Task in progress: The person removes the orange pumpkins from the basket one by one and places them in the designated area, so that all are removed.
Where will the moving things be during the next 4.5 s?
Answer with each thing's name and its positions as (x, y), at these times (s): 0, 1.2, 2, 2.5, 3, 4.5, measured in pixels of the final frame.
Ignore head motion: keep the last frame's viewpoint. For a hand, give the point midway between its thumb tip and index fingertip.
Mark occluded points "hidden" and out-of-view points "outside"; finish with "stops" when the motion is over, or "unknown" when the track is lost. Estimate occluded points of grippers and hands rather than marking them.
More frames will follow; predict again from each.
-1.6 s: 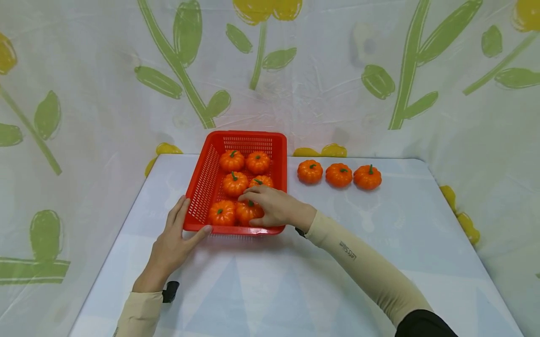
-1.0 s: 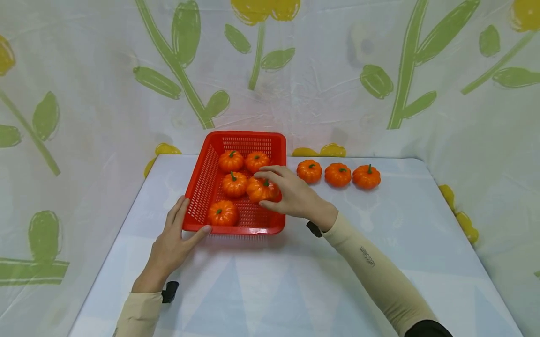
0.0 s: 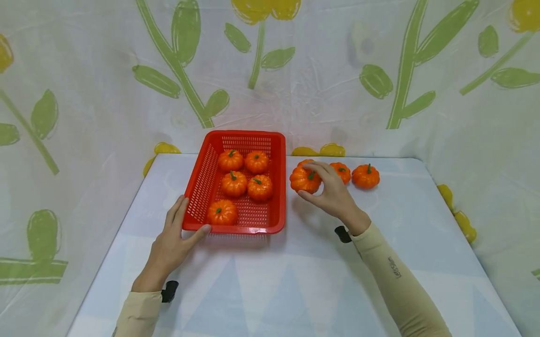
small orange pumpkin: (305, 180) (308, 193) stops
right hand: (299, 180) (302, 194) (300, 193) (303, 190) (289, 174) (250, 189)

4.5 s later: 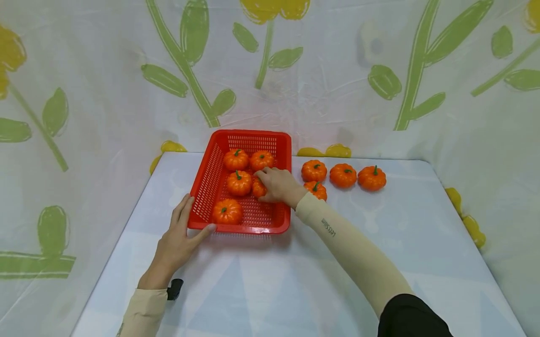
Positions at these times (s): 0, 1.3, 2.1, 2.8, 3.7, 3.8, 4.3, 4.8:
small orange pumpkin: (263, 187) (264, 175) (308, 196) (313, 219) (310, 224) stops
right hand: (255, 188) (255, 174) (300, 195) (307, 219) (302, 223) (302, 223) (306, 217) (299, 201)

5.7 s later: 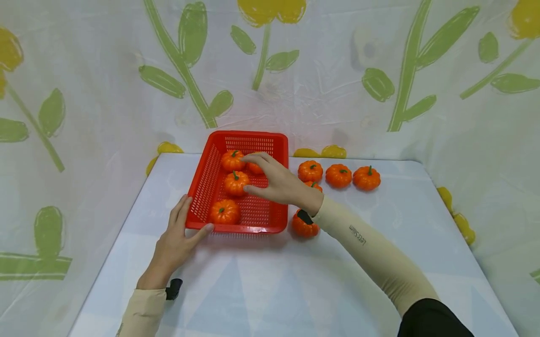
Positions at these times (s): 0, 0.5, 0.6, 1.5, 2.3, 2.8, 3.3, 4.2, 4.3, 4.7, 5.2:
small orange pumpkin: (224, 213) (224, 213) (224, 213) (222, 211) (222, 199) (240, 185) (283, 180) (339, 207) (340, 211) (341, 221) (341, 225)
right hand: (239, 176) (213, 180) (212, 182) (215, 214) (215, 202) (231, 185) (274, 180) (333, 207) (334, 210) (336, 221) (335, 224)

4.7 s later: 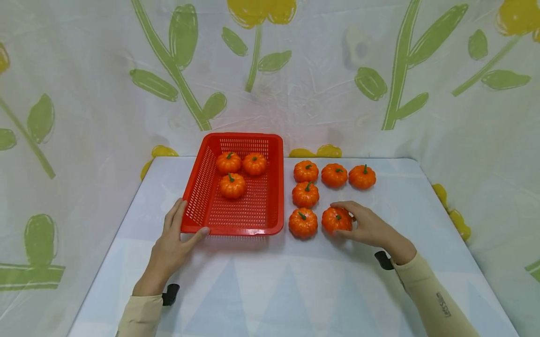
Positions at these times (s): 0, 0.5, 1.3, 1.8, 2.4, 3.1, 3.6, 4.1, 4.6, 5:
right hand: (331, 221) (331, 224) (326, 203) (290, 187) (239, 161) (219, 166) (223, 177) (225, 183) (225, 183) (221, 177)

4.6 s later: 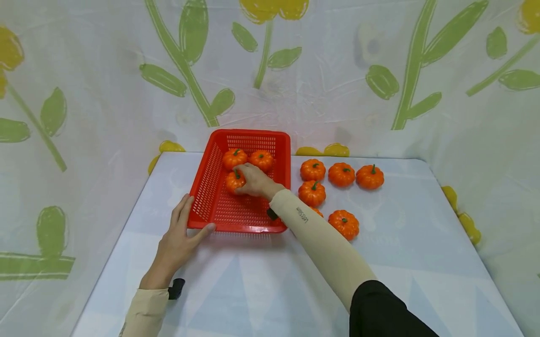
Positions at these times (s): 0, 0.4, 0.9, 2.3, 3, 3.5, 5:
small orange pumpkin: (237, 182) (234, 176) (240, 161) (342, 188) (342, 197) stops
right hand: (231, 180) (228, 174) (235, 160) (339, 187) (340, 195) (340, 195) (264, 152)

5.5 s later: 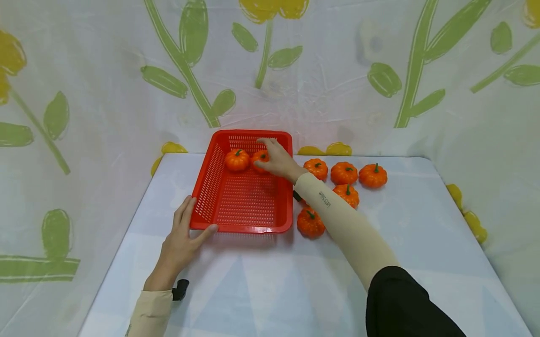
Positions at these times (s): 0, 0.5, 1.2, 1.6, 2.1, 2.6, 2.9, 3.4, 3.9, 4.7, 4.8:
small orange pumpkin: (262, 162) (262, 161) (261, 163) (261, 162) (256, 159) (261, 155) (278, 153) (310, 161) (343, 171) (380, 196) (379, 197)
right hand: (254, 152) (253, 156) (256, 165) (254, 164) (247, 159) (254, 155) (270, 154) (303, 161) (338, 171) (376, 197) (375, 199)

